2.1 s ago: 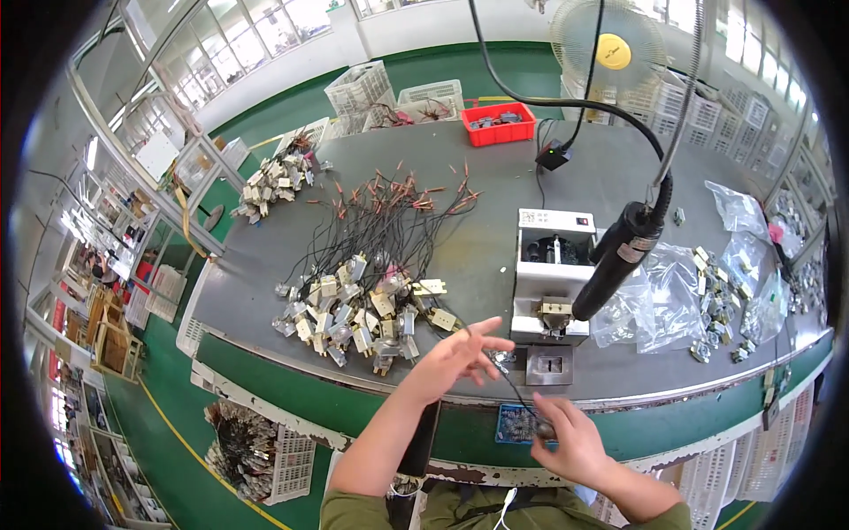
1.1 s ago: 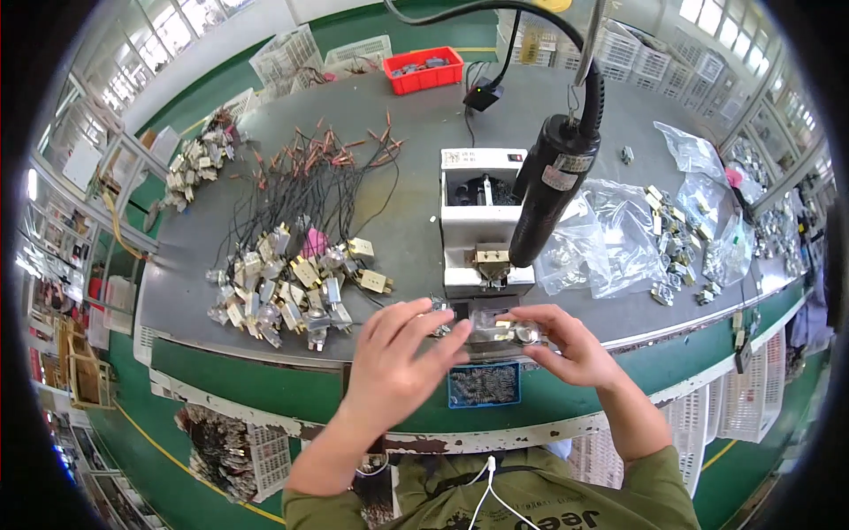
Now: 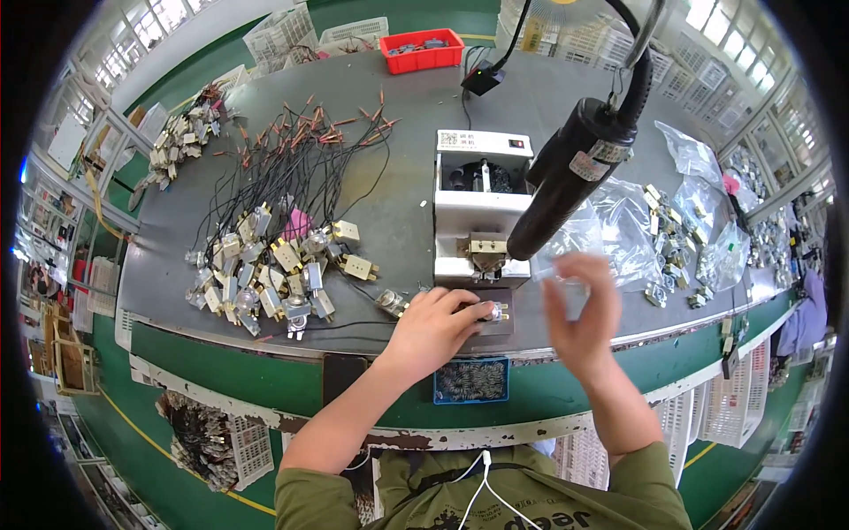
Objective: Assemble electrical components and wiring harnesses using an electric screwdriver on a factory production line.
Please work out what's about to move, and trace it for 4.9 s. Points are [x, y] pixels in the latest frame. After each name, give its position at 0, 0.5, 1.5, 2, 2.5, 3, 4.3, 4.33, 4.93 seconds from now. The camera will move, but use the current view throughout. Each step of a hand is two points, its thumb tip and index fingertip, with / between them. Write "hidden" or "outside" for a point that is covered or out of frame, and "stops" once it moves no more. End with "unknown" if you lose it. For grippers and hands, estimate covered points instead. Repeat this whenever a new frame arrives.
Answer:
black electric screwdriver: [570, 179] [616, 246] [573, 276] [570, 284] [561, 270] [563, 272] [552, 278] stops
right hand: [537, 287]/[549, 263] [553, 278]/[611, 166] [527, 271]/[606, 199] [526, 269]/[616, 222] [508, 297]/[552, 192] [508, 293]/[555, 197] [502, 280]/[583, 196] stops

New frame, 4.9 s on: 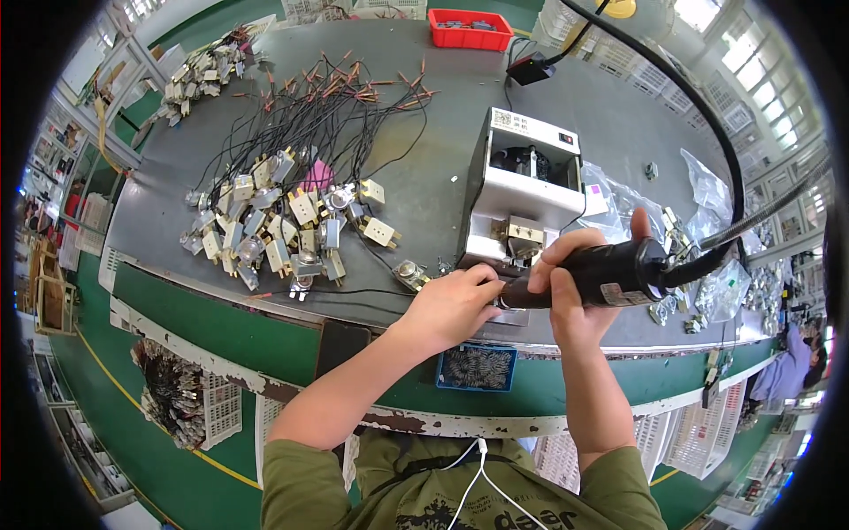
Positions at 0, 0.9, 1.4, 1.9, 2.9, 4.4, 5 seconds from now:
black electric screwdriver: [593, 277] [592, 277] [587, 274] [586, 270] [637, 239] [606, 198] [606, 198]
round metal cap with black capillary wire: hidden hidden hidden hidden [489, 303] [458, 317] [454, 321]
left hand: [495, 315]/[497, 291] [498, 314]/[497, 291] [498, 314]/[496, 292] [498, 316]/[494, 291] [477, 318]/[489, 291] [445, 333]/[456, 305] [440, 338]/[451, 310]
right hand: [543, 272]/[626, 202] [549, 265]/[640, 212] [543, 264]/[632, 202] [547, 256]/[646, 225] [574, 253]/[699, 215] [605, 305]/[610, 296] [641, 308]/[640, 300]

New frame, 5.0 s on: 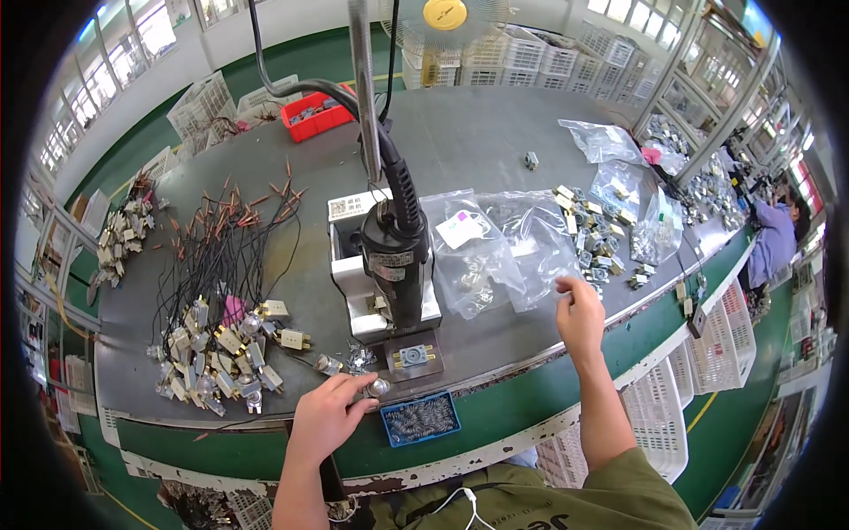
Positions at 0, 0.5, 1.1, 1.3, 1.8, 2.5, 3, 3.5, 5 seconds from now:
black electric screwdriver: [397, 262] [397, 262] [397, 262] [397, 262] [397, 262] [397, 262] [397, 262] [397, 262] [500, 303]
round metal cap with black capillary wire: [379, 387] [383, 382] [384, 383] [387, 382] [385, 385] [391, 388] [395, 384] [409, 377] [420, 350]
left hand: [374, 404]/[372, 379] [378, 397]/[377, 372] [380, 400]/[377, 375] [383, 400]/[380, 374] [382, 402]/[379, 376] [389, 406]/[387, 380] [391, 403]/[390, 376] [403, 401]/[399, 373] [418, 365]/[415, 345]
right hand: [566, 295]/[561, 288] [430, 420]/[420, 410] [431, 410]/[424, 407] [431, 408]/[420, 405] [433, 414]/[422, 403] [433, 353]/[428, 348] [429, 360]/[426, 352] [416, 394]/[405, 358] [396, 340]/[471, 211]

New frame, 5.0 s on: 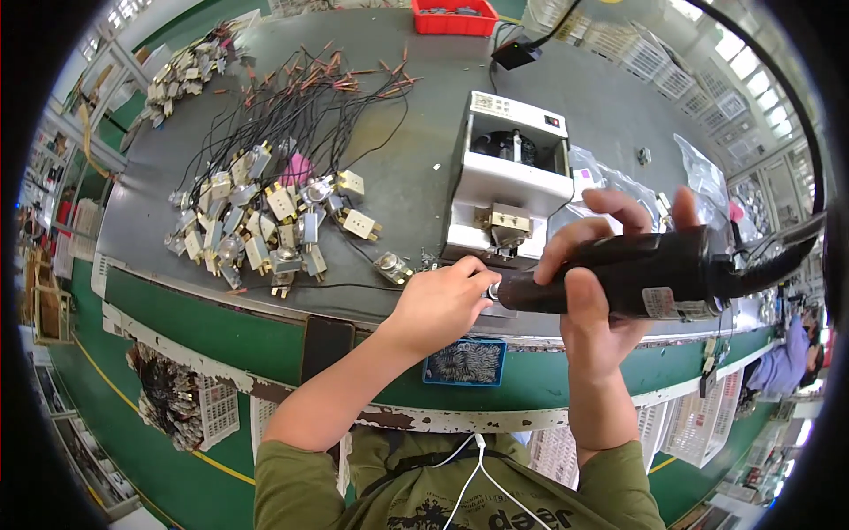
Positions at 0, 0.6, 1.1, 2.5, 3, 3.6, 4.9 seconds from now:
black electric screwdriver: [617, 277] [590, 268] [594, 269] [580, 250] [568, 252] [575, 271] [610, 223]
right hand: [574, 273]/[676, 178] [554, 253]/[654, 196] [560, 255]/[653, 195] [527, 244]/[617, 172] [502, 268]/[567, 157] [512, 254]/[608, 185] [561, 202]/[663, 150]

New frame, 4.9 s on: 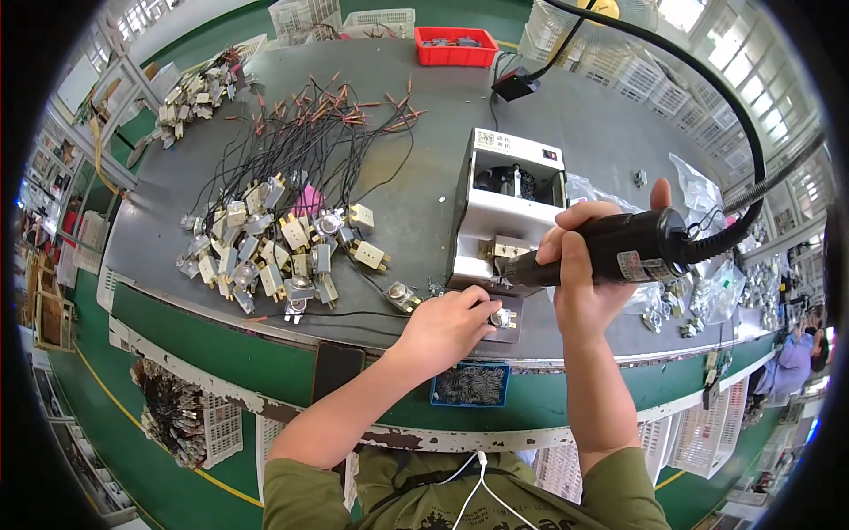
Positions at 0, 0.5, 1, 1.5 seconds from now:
black electric screwdriver: [605, 250] [588, 222] [622, 286] [600, 298]
right hand: [559, 234]/[653, 179] [528, 239]/[574, 137] [570, 276]/[662, 213] [548, 287]/[634, 230]

